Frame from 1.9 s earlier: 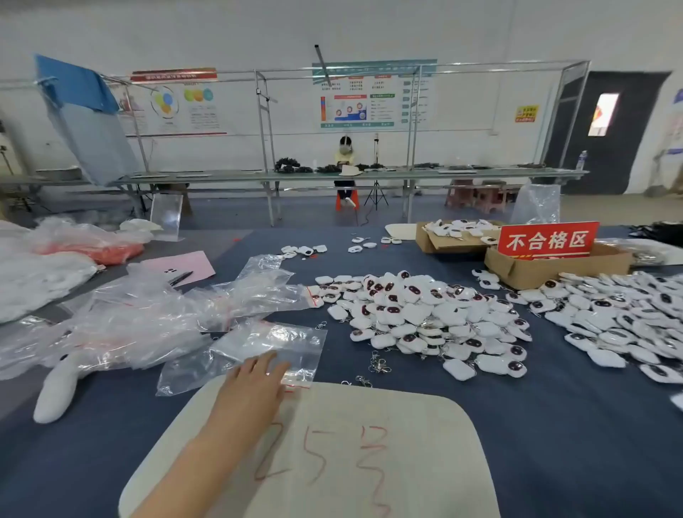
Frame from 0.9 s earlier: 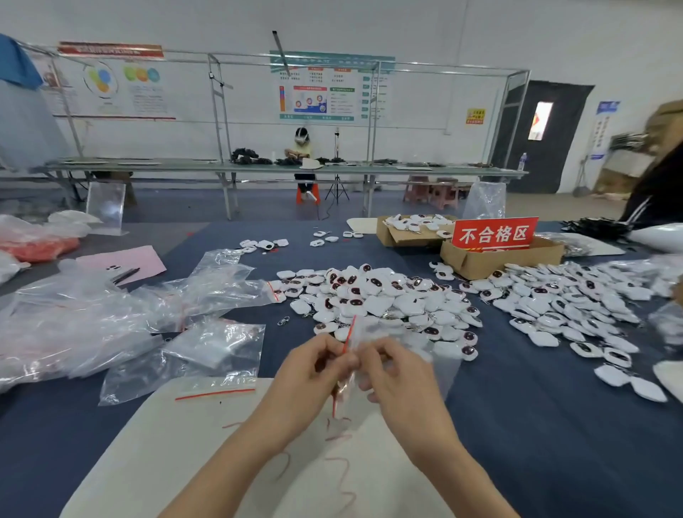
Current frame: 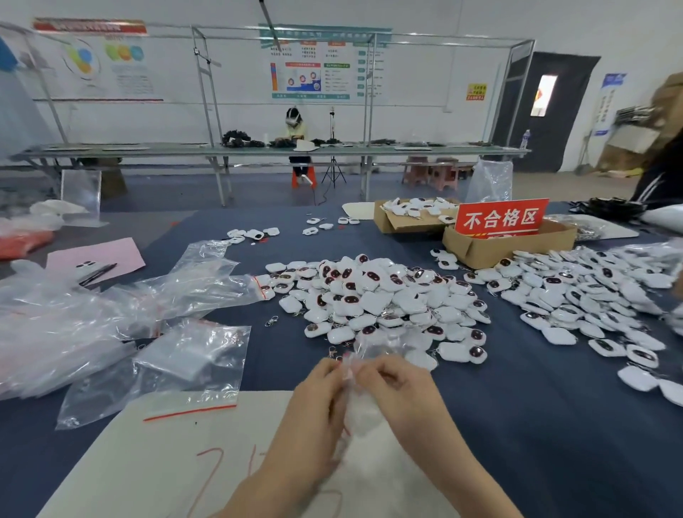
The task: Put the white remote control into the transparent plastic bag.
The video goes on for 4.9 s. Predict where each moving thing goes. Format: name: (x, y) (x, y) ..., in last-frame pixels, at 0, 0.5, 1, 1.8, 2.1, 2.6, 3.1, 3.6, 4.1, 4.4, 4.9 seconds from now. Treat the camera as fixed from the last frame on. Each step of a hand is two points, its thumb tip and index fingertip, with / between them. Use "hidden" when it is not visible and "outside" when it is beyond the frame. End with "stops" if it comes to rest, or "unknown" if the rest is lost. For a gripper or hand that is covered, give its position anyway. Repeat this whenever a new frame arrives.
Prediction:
transparent zip bag with red seal: (382, 385) (376, 415) stops
white keychain remote control: (340, 334) (340, 334) (343, 333) (321, 338) (324, 342) (327, 341) (326, 339) (327, 334) (328, 338) stops
left hand: (349, 381)/(365, 394) (350, 442)/(348, 378) (338, 338)/(333, 326) (318, 332)/(323, 320) (319, 335)/(326, 326) (321, 334)/(327, 324) (326, 345)/(319, 314) (324, 341)/(324, 316) (330, 340)/(328, 316) (321, 341)/(328, 324) (322, 336)/(321, 332)
right hand: (358, 364)/(356, 388) (365, 380)/(356, 370) (357, 328)/(346, 315) (328, 338)/(329, 330) (331, 333)/(326, 334) (334, 332)/(328, 336) (336, 332)/(329, 336) (332, 336)/(332, 335) (332, 344)/(333, 329) (330, 346)/(332, 338) (326, 339)/(331, 331)

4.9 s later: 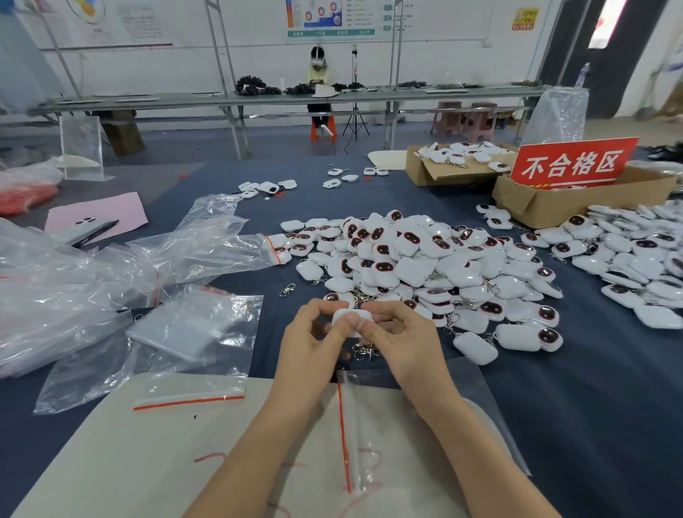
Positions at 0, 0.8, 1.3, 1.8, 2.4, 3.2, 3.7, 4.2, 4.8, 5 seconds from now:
transparent zip bag with red seal: (418, 427) (418, 427) (418, 427) (418, 427) (418, 427) (436, 439) (431, 436) stops
white keychain remote control: (352, 319) (350, 313) (357, 320) (360, 327) (297, 312) (373, 448) (416, 461) stops
white keychain remote control: hidden hidden hidden hidden hidden (387, 311) (387, 311) (385, 308) (381, 307) (364, 313)
left hand: (350, 314)/(349, 309) (353, 317)/(352, 289) (341, 312)/(357, 297) (345, 306)/(362, 315) (307, 312)/(302, 294) (352, 420)/(359, 431) (363, 446)/(372, 432) (317, 348)/(330, 336) (348, 318)/(356, 309) (364, 318)/(366, 305)
right hand: (355, 318)/(361, 307) (360, 317)/(356, 300) (364, 325)/(357, 308) (376, 318)/(360, 317) (381, 312)/(354, 297) (376, 376)/(356, 393) (370, 382)/(349, 393) (395, 325)/(384, 300) (388, 312)/(382, 289) (357, 331)/(365, 311)

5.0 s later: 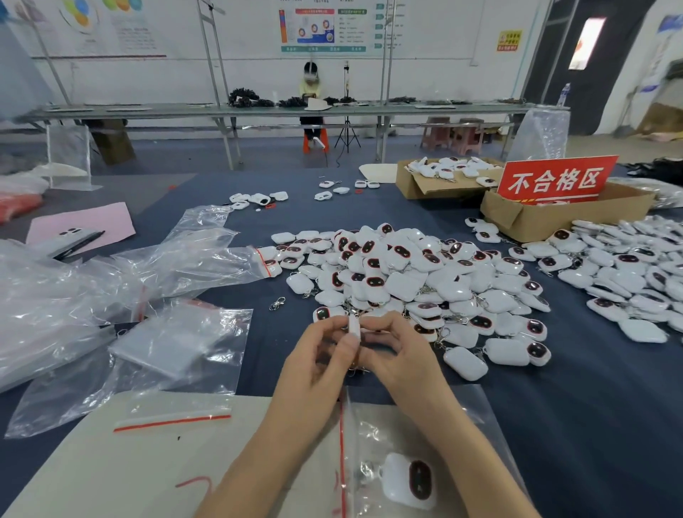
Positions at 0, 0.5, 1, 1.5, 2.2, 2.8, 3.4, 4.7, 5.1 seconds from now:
white keychain remote control: (354, 329) (347, 343) (351, 348) (349, 347) (355, 334) (349, 334) (352, 343) (348, 348) (345, 333)
left hand: (354, 334)/(356, 321) (340, 334)/(359, 327) (345, 339)/(367, 330) (353, 351)/(368, 334) (347, 345)/(356, 315) (344, 340)/(355, 316) (341, 337)/(351, 317) (336, 333)/(344, 313) (340, 338)/(338, 305)
right hand: (347, 347)/(355, 327) (353, 338)/(350, 326) (356, 336)/(353, 338) (358, 337)/(354, 332) (350, 347)/(354, 323) (351, 352)/(352, 318) (363, 334)/(356, 330) (356, 337)/(351, 325) (352, 345)/(351, 317)

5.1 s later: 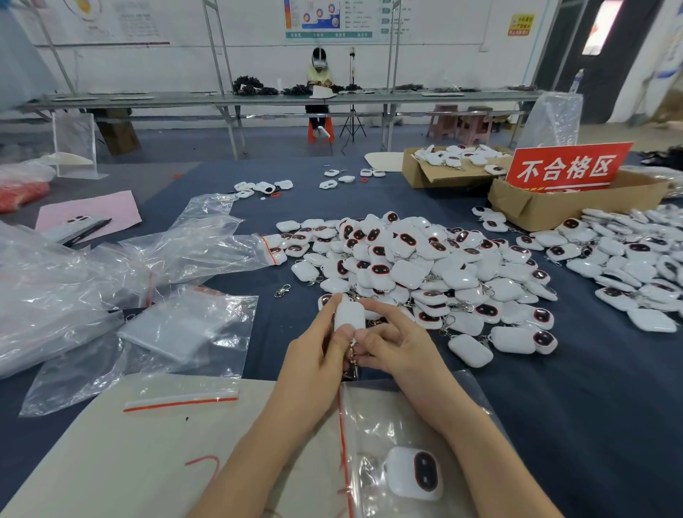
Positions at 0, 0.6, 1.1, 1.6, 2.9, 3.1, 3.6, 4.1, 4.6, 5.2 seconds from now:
white keychain remote control: (350, 318) (352, 324) (353, 328) (350, 324) (367, 334) (368, 334) (356, 324) (344, 315) (332, 307) (315, 419)
left hand: (345, 323)/(343, 291) (338, 329)/(350, 303) (339, 327)/(346, 318) (334, 315)/(350, 305) (380, 343)/(370, 319) (380, 345)/(370, 318) (348, 335)/(358, 305) (332, 318)/(346, 302) (318, 312)/(328, 284) (311, 442)/(325, 425)
right hand: (357, 331)/(356, 303) (365, 333)/(359, 311) (366, 323)/(357, 316) (364, 319)/(352, 309) (358, 345)/(351, 332) (359, 342)/(352, 330) (378, 314)/(374, 303) (366, 318)/(363, 300) (375, 316)/(364, 303) (370, 374)/(323, 392)

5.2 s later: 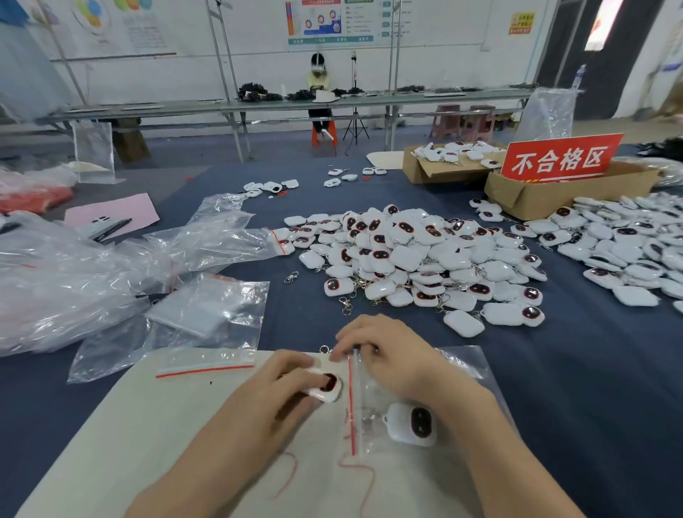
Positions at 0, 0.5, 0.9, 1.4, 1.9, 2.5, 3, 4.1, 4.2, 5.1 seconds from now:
transparent zip bag with red seal: (422, 402) (426, 398) (431, 390) (408, 381) stops
white keychain remote control: (323, 386) (373, 388) (409, 395) (397, 377) stops
white keychain remote control: (339, 286) (339, 286) (339, 286) (338, 286) (350, 298) (359, 307) (363, 307) (362, 303) (364, 302) (365, 311)
left hand: (319, 397)/(332, 383) (362, 396)/(372, 384) (352, 398)/(383, 358) (334, 283)/(326, 292) (350, 296)/(352, 272) (351, 299)/(359, 292) (354, 301)/(361, 291) (364, 308)/(361, 285) (368, 308)/(363, 288) (361, 304)/(364, 296)
right hand: (371, 344)/(330, 359) (372, 349)/(356, 363) (371, 349)/(350, 349) (398, 302)/(380, 296) (367, 295)/(363, 279) (368, 302)/(362, 298) (370, 302)/(365, 301) (372, 298)/(365, 295) (375, 297)/(363, 294) (369, 309)/(358, 289)

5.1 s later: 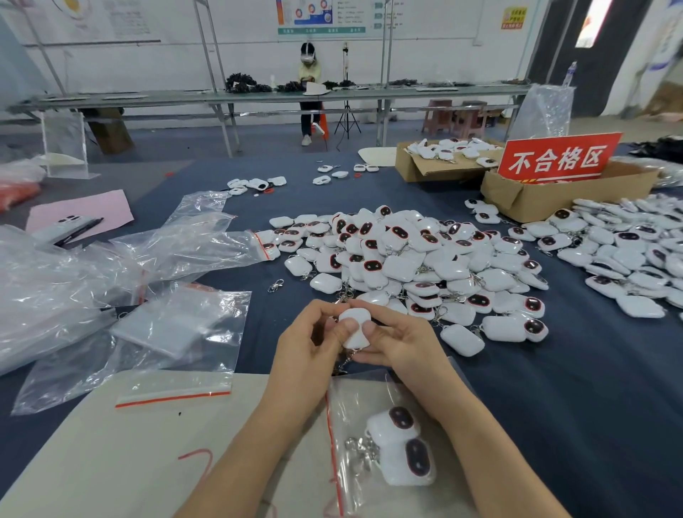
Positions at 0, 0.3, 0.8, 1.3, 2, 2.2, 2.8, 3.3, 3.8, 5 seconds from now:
left hand: (350, 320)/(354, 312) (349, 318)/(352, 321) (346, 314)/(351, 311) (349, 314)/(351, 309) (350, 321)/(350, 292) (346, 322)/(350, 300) (350, 321)/(350, 292) (356, 320)/(359, 307) (342, 313)/(351, 303) (344, 329)/(352, 318)
right hand: (360, 325)/(347, 303) (362, 321)/(347, 306) (360, 316)/(350, 307) (358, 314)/(351, 307) (354, 329)/(356, 299) (357, 331)/(355, 303) (368, 308)/(360, 294) (362, 323)/(365, 313) (363, 312)/(362, 308) (360, 311)/(350, 291)

